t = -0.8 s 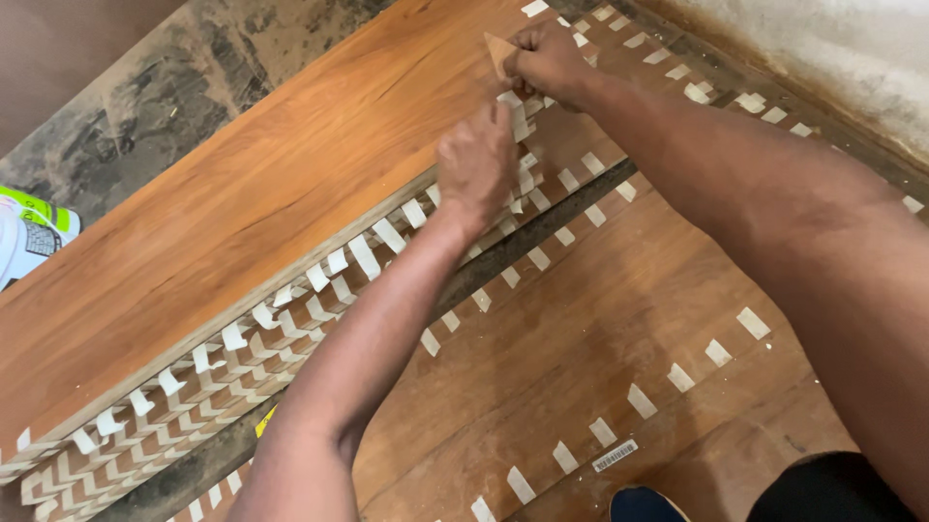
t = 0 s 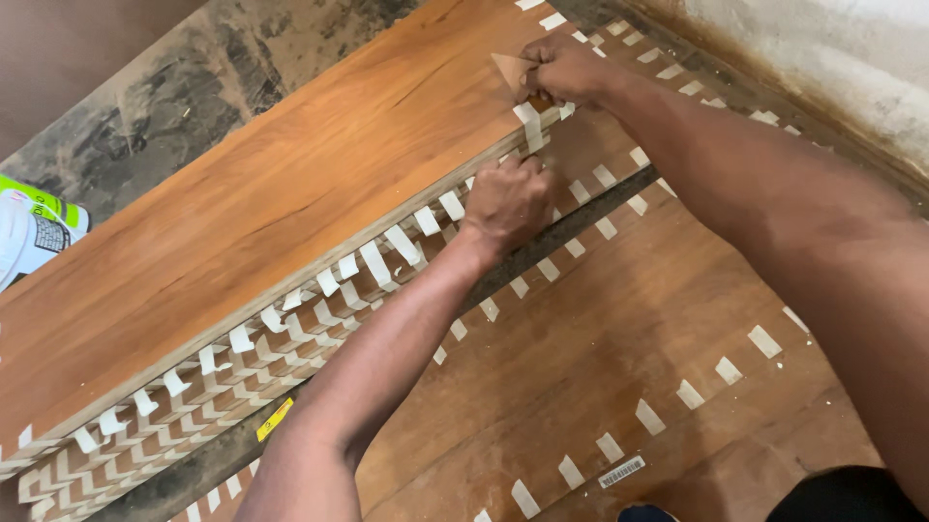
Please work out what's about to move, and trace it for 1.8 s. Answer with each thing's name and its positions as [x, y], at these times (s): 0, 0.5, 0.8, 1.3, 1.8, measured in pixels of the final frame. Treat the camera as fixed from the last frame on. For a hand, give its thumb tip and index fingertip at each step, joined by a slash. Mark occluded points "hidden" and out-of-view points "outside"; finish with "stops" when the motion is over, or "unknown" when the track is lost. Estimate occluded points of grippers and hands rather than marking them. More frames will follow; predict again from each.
small brown laminate scraper piece: [511, 71] [506, 80] [507, 60] [525, 41] [549, 55]
left hand: [545, 172]/[533, 179] [505, 123]/[500, 115] [506, 116]/[503, 108] [536, 148]/[527, 140] [611, 210]/[598, 206]
right hand: [525, 77]/[526, 83] [520, 93]/[510, 93] [525, 69]/[524, 71] [535, 48]/[535, 47] [559, 62]/[551, 52]

